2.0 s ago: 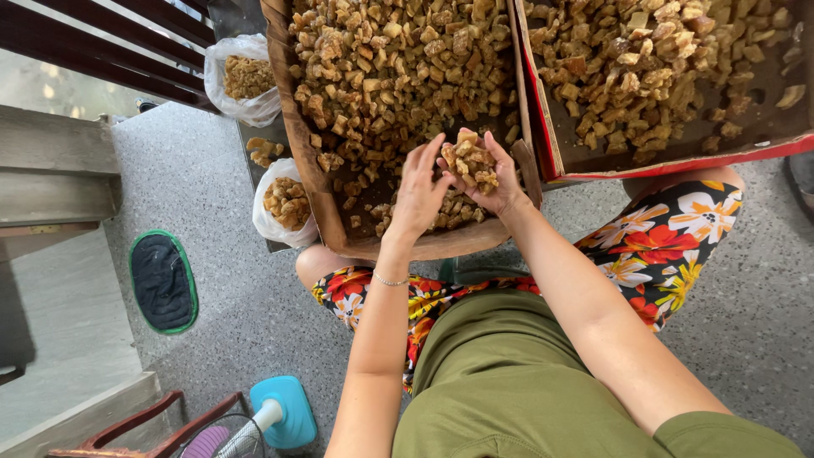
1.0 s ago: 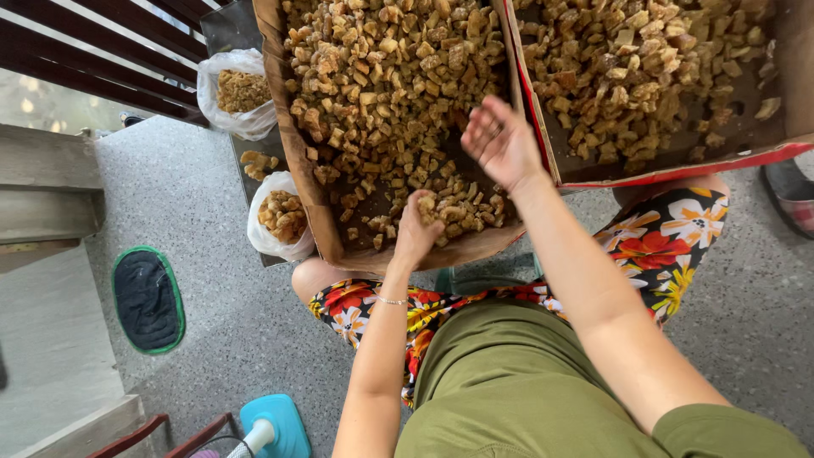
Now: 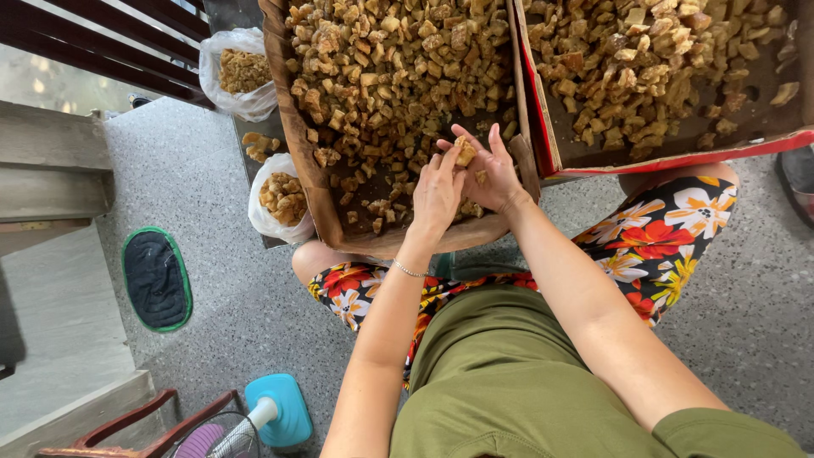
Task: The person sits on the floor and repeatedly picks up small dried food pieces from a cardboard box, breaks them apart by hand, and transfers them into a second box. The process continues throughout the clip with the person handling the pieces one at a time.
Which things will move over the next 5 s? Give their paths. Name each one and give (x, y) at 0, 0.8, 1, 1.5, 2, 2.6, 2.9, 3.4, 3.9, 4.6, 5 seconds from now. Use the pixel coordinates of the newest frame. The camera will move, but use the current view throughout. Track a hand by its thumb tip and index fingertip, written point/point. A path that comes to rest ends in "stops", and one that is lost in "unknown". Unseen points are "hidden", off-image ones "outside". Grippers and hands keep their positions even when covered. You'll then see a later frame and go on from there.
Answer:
handful of dried food pieces: (468, 156) (465, 166) (462, 177) (469, 164) (458, 170) (457, 170) (466, 166) (459, 171) (476, 157) (470, 158) (469, 164)
left hand: (463, 174)/(458, 146) (441, 161)/(433, 144) (448, 163)/(440, 144) (426, 153)/(434, 151) (434, 156)/(438, 137) (442, 145)/(448, 129) (395, 150)/(401, 143) (423, 148)/(440, 134) (429, 153)/(422, 136) (437, 172)/(426, 162) (467, 169)/(451, 150)
right hand: (501, 125)/(453, 127) (468, 146)/(446, 142) (458, 152)/(451, 153) (471, 140)/(456, 140) (470, 138)/(449, 145) (473, 135)/(445, 149) (475, 134)/(454, 138) (484, 129)/(449, 144) (493, 128)/(470, 129) (487, 135)/(460, 123) (485, 129)/(450, 133)

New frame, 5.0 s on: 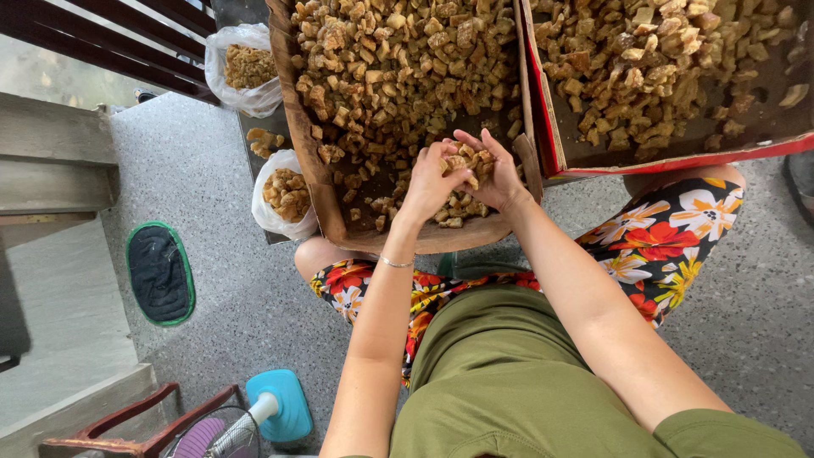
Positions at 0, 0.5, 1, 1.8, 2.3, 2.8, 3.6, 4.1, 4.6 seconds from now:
left hand: (470, 168)/(455, 149) (455, 132)/(464, 116) (473, 175)/(466, 162) (428, 158)/(441, 144) (443, 154)/(438, 150) (438, 154)/(448, 157) (439, 149)/(449, 161) (421, 139)/(439, 164) (418, 146)/(438, 164)
right hand: (488, 128)/(454, 132) (494, 126)/(456, 131) (495, 127)/(466, 131) outside (446, 142)/(453, 160) (446, 149)/(445, 167) (447, 144)/(443, 162) (444, 140)/(446, 173) (443, 143)/(450, 173)

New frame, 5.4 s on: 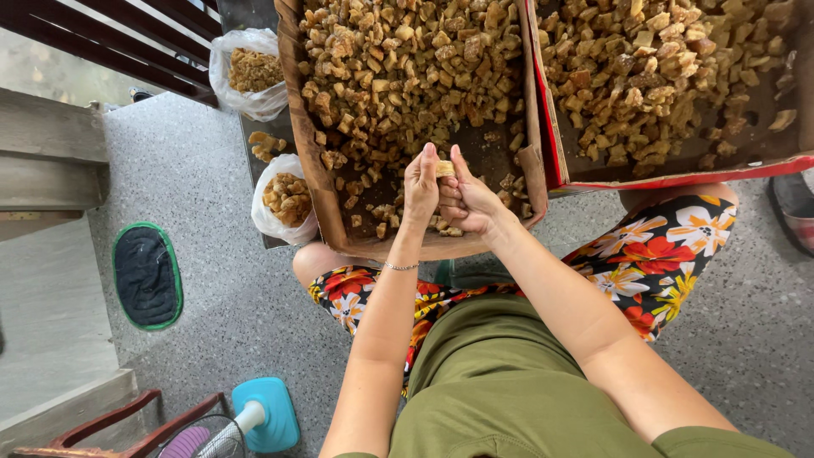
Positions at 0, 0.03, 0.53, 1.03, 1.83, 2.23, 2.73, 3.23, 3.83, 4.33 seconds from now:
pale yellow dried food piece: (444, 168) (444, 168) (437, 174) (444, 172) (454, 169) (438, 181) (457, 188) (466, 184) (503, 118) hidden
handful of dried food pieces: hidden hidden hidden hidden hidden hidden hidden hidden (367, 181) (440, 159)
left hand: (428, 148)/(437, 169) (428, 148)/(437, 170) (444, 169)/(429, 162) (442, 159)/(429, 177) (452, 172)/(445, 158) (427, 164)/(434, 185) (447, 204)/(435, 179) (341, 173)/(334, 151) (374, 186)/(362, 170) (445, 171)/(434, 136)
right hand: (460, 145)/(458, 183) (459, 145)/(458, 183) (451, 150)/(456, 185) (455, 162)/(458, 180) (468, 160)/(477, 184) (444, 191)/(451, 189) (463, 160)/(451, 170) (473, 175)/(465, 166) (504, 95)/(497, 90) (469, 144)/(462, 132)

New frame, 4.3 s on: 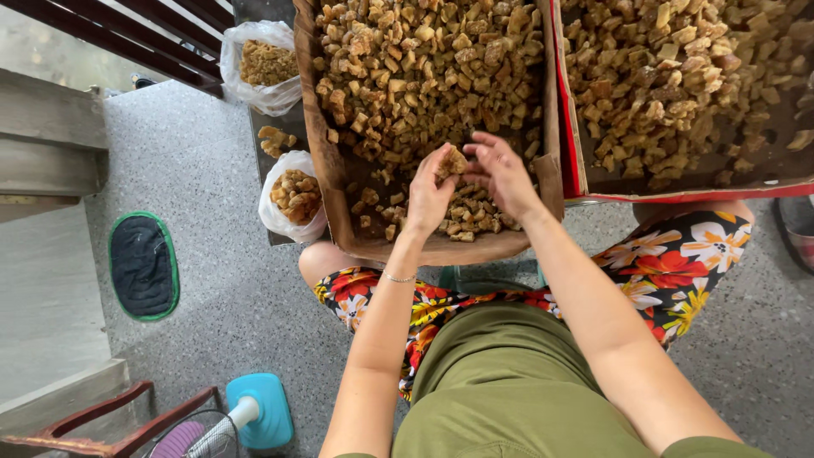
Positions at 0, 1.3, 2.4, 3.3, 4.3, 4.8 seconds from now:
handful of dried food pieces: (452, 163) (451, 185) (472, 188) (492, 186) (489, 172) (490, 169)
left hand: (455, 175)/(447, 140) (443, 183)/(449, 178) (454, 177)/(449, 179) (383, 204)/(366, 180) (476, 170)/(479, 145) (471, 158)/(476, 140)
right hand: (481, 150)/(474, 137) (468, 183)/(453, 175) (482, 167)/(464, 171) (489, 159)/(485, 147) (509, 145)/(485, 143) (510, 149)/(483, 138)

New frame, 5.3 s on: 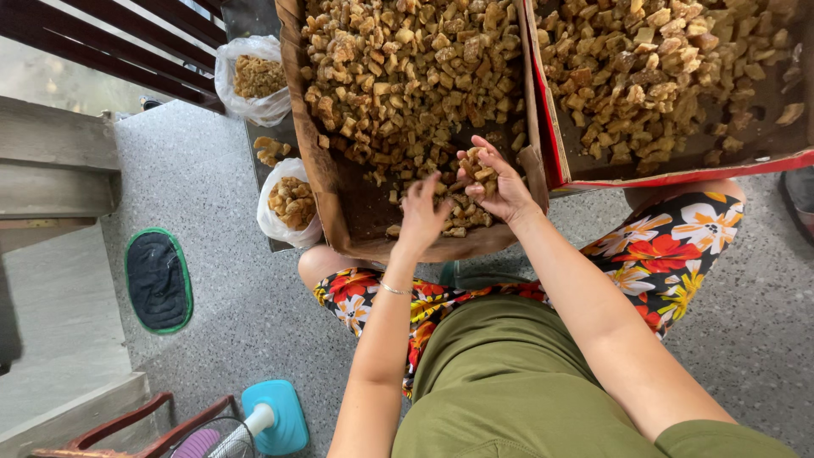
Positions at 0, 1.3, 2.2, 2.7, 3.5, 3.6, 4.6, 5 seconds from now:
handful of dried food pieces: (480, 173) (441, 174) (466, 174) (468, 179) (486, 164) (483, 164) (480, 173) (477, 171)
left hand: (453, 203)/(437, 173) (445, 182)/(445, 170) (417, 134)/(445, 134) (433, 138)/(450, 130) (406, 196)/(413, 191) (396, 187)/(409, 183) (476, 160)/(484, 150) (439, 156)/(444, 141)
right hand: (484, 151)/(476, 137) (484, 149)/(459, 149) (498, 139)/(458, 142) (488, 143)/(459, 148) (493, 138)/(482, 133) (492, 140)/(480, 135) (493, 142)/(469, 141) (495, 141)/(473, 139)

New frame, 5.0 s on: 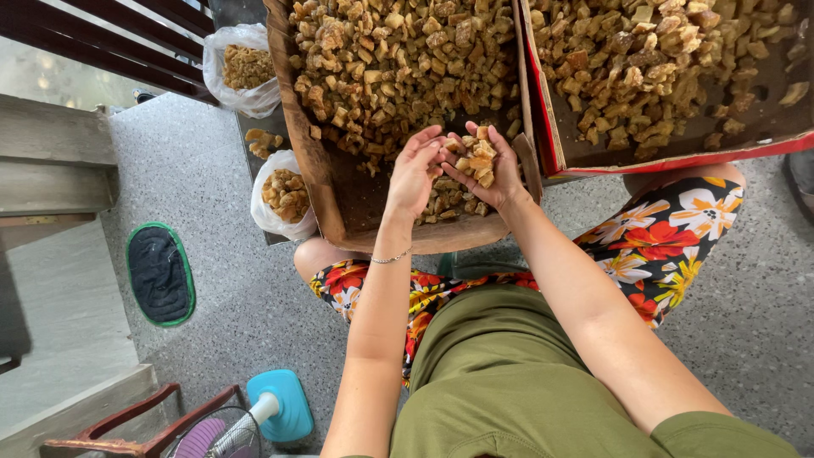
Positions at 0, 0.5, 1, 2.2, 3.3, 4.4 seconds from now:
left hand: (435, 144)/(439, 128) (456, 170)/(451, 150) (445, 151)/(441, 126) (496, 205)/(496, 169) (440, 140)/(448, 137) (453, 165)/(451, 153)
right hand: (492, 127)/(469, 126) (490, 130)/(465, 130) (484, 132)/(459, 129) outside (491, 126)/(453, 131) (480, 133)/(447, 139)

